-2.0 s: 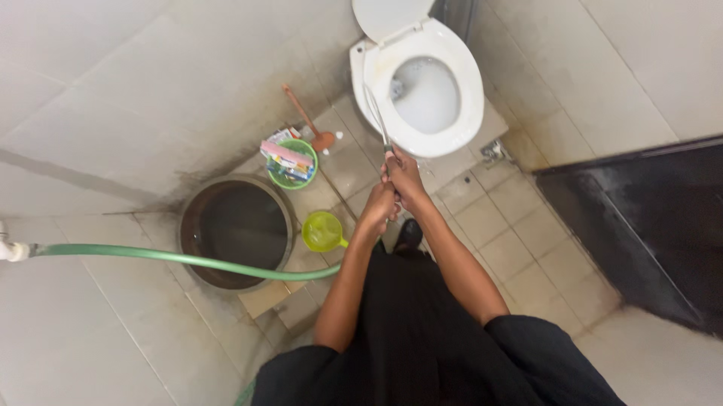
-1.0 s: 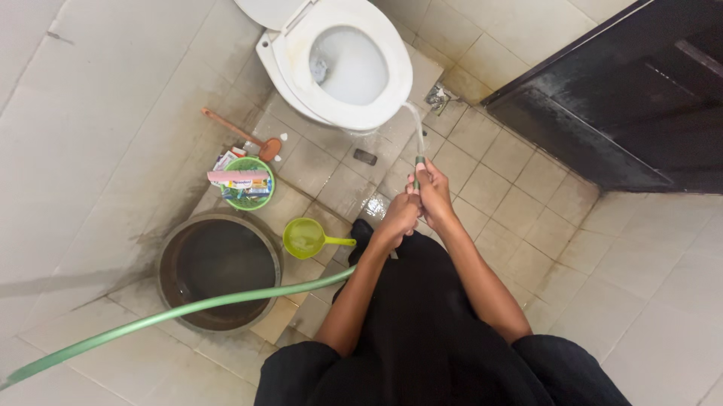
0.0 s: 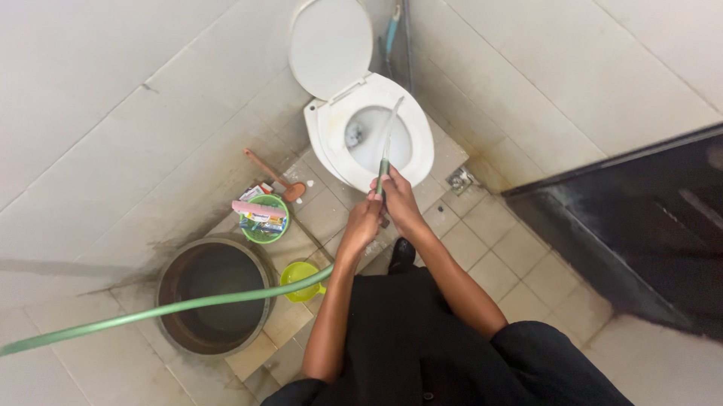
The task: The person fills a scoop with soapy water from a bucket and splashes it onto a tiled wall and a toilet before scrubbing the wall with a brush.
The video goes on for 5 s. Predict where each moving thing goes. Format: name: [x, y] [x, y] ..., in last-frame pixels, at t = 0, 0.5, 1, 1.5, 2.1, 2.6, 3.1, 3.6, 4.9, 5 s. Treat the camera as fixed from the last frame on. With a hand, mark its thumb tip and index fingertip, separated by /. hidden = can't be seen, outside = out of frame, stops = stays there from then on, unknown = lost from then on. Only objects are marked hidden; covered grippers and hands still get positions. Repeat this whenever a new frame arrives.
green water hose: [215, 300] [201, 298] [203, 301] [208, 310] [236, 296] [228, 305] [215, 307] [219, 295] [259, 242] [254, 231]
left hand: [376, 196]/[384, 215] [341, 190]/[355, 201] [346, 195]/[359, 206] [363, 218]/[373, 225] [414, 220]/[421, 238] [398, 219]/[405, 232] [364, 210]/[376, 223] [375, 200]/[387, 219] [395, 114]/[399, 122] [376, 88]/[383, 95]
right hand: [384, 175]/[373, 170] [344, 167]/[338, 150] [347, 174]/[343, 163] [361, 195]/[354, 200] [423, 202]/[414, 211] [401, 199]/[394, 206] [366, 187]/[358, 184] [385, 179]/[376, 173] [392, 135]/[397, 129] [369, 109]/[384, 94]

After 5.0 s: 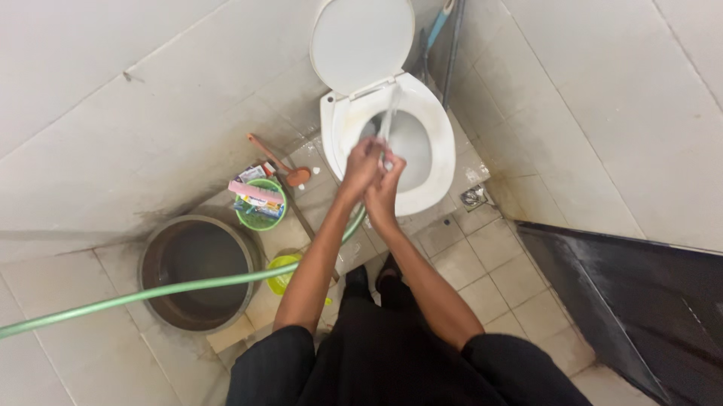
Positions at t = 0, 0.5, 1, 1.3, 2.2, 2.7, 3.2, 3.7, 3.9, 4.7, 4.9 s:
green water hose: [209, 283] [152, 237] [134, 232] [149, 230] [147, 230] [152, 242] [154, 210] [162, 190] [164, 197] [186, 275] [192, 278]
white toilet lid: [363, 42] [363, 42] [363, 42] [363, 42] [363, 42] [363, 42] [363, 42] [367, 32] [371, 35] [383, 129] [384, 133]
left hand: [380, 140]/[387, 146] [310, 25]/[332, 51] [312, 65]/[324, 77] [319, 78]/[327, 90] [325, 90]/[332, 100] [330, 114]/[338, 123] [310, 20]/[327, 27] outside [292, 10]/outside [357, 162]/[358, 159] [364, 178]/[366, 174]
right hand: [365, 165]/[386, 151] [304, 57]/[307, 55] [296, 54]/[301, 54] [307, 68]/[311, 67] [315, 83]/[318, 81] [321, 109]/[323, 104] [300, 48]/[302, 49] [292, 14]/[293, 21] [300, 30]/[302, 36] [371, 190]/[371, 190] [373, 200]/[373, 201]

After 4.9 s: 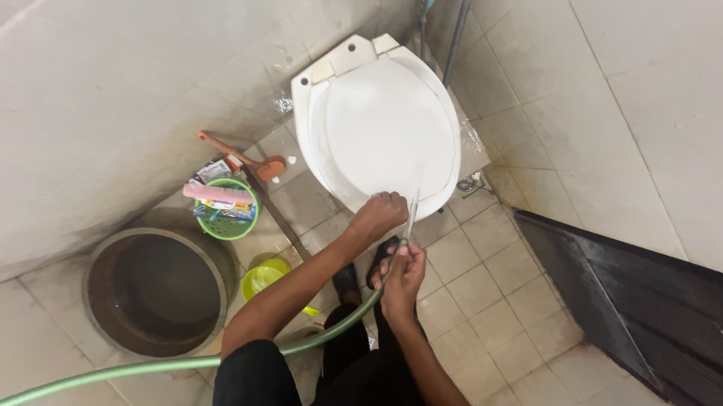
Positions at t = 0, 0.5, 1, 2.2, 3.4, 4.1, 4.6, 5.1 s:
green water hose: [192, 363] [205, 365] [205, 358] [192, 367] outside outside outside outside
left hand: [386, 211]/[389, 207] [400, 214]/[397, 205] [380, 220]/[371, 225] [373, 277]/[367, 286] [362, 309]/[361, 310] [324, 345]/[334, 345] [351, 397]/[353, 399] [326, 380]/[334, 395]
right hand: [403, 248]/[402, 247] [407, 260]/[406, 256] [386, 242]/[384, 240] [448, 194]/[443, 188] [378, 261]/[370, 255] [325, 321]/[316, 317] [361, 361]/[352, 365] [335, 356]/[328, 362]

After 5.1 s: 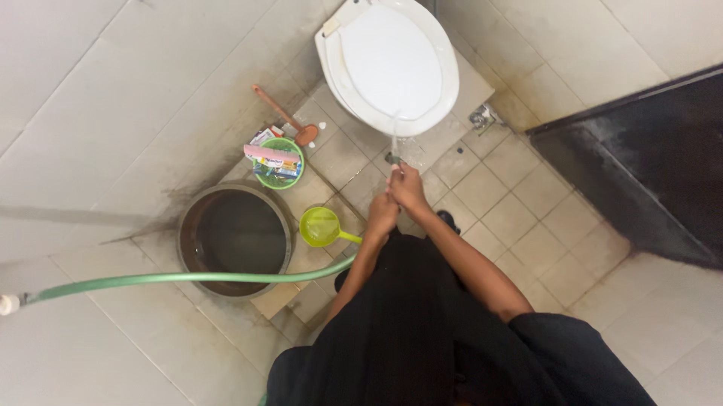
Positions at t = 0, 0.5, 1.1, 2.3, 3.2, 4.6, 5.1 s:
green water hose: [220, 277] [240, 254] [249, 249] [250, 250] [252, 261] [334, 225] [363, 207]
left hand: [390, 187]/[399, 207] [410, 145]/[415, 166] [434, 166]/[433, 185] [426, 152]/[426, 176] [413, 180]/[418, 198] [395, 179]/[385, 187] [397, 175]/[388, 183]
right hand: [394, 166]/[389, 175] [415, 119]/[407, 116] [439, 144]/[433, 149] [430, 126]/[420, 123] [412, 156]/[408, 165] [400, 161]/[390, 164] [405, 151]/[395, 157]

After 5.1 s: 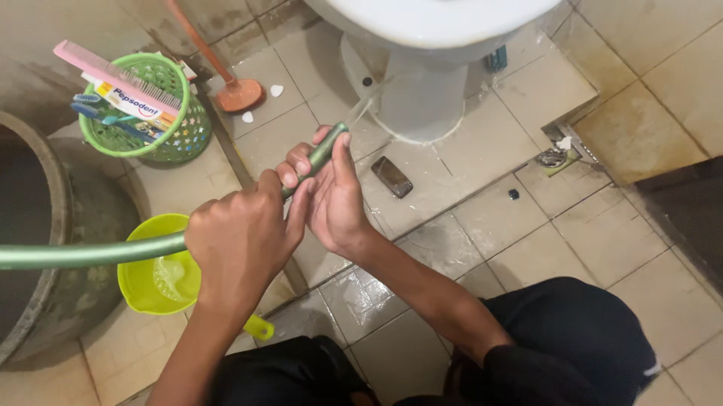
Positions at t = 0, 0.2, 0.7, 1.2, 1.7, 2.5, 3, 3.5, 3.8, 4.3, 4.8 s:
green water hose: [130, 251] [135, 253] [149, 248] [162, 239] [151, 225] [122, 232] [134, 248] [144, 241] [155, 235] [159, 254] outside
left hand: [303, 191]/[268, 207] [307, 186]/[270, 206] [310, 172]/[275, 195] [320, 168]/[281, 195] [306, 153]/[275, 174] [296, 147]/[268, 164] [309, 173]/[275, 190] [304, 180]/[260, 199] [302, 169]/[260, 186] [311, 163]/[270, 190] [276, 238]/[252, 246]
right hand: [350, 134]/[316, 142] [359, 126]/[321, 141] [353, 111]/[318, 129] [364, 105]/[328, 124] [336, 91]/[309, 112] [321, 83]/[296, 108] [349, 110]/[316, 132] [358, 114]/[314, 132] [350, 105]/[307, 128] [351, 91]/[309, 124] [322, 138]/[290, 172]

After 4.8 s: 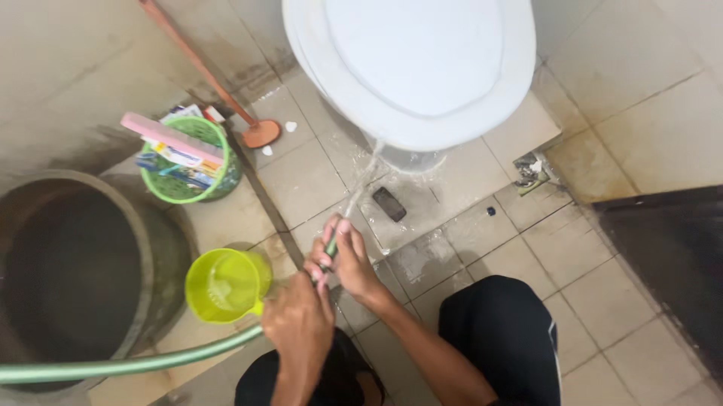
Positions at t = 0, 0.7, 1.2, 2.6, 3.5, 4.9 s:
green water hose: [147, 364] outside outside outside outside outside
left hand: [323, 284]/[309, 291] outside/[257, 379] outside [299, 370]/[311, 384] outside outside
right hand: [348, 225]/[328, 243] [284, 249]/[275, 298] [163, 200]/[178, 289] [374, 181]/[336, 238] [231, 282]/[226, 329] [242, 310]/[235, 364]

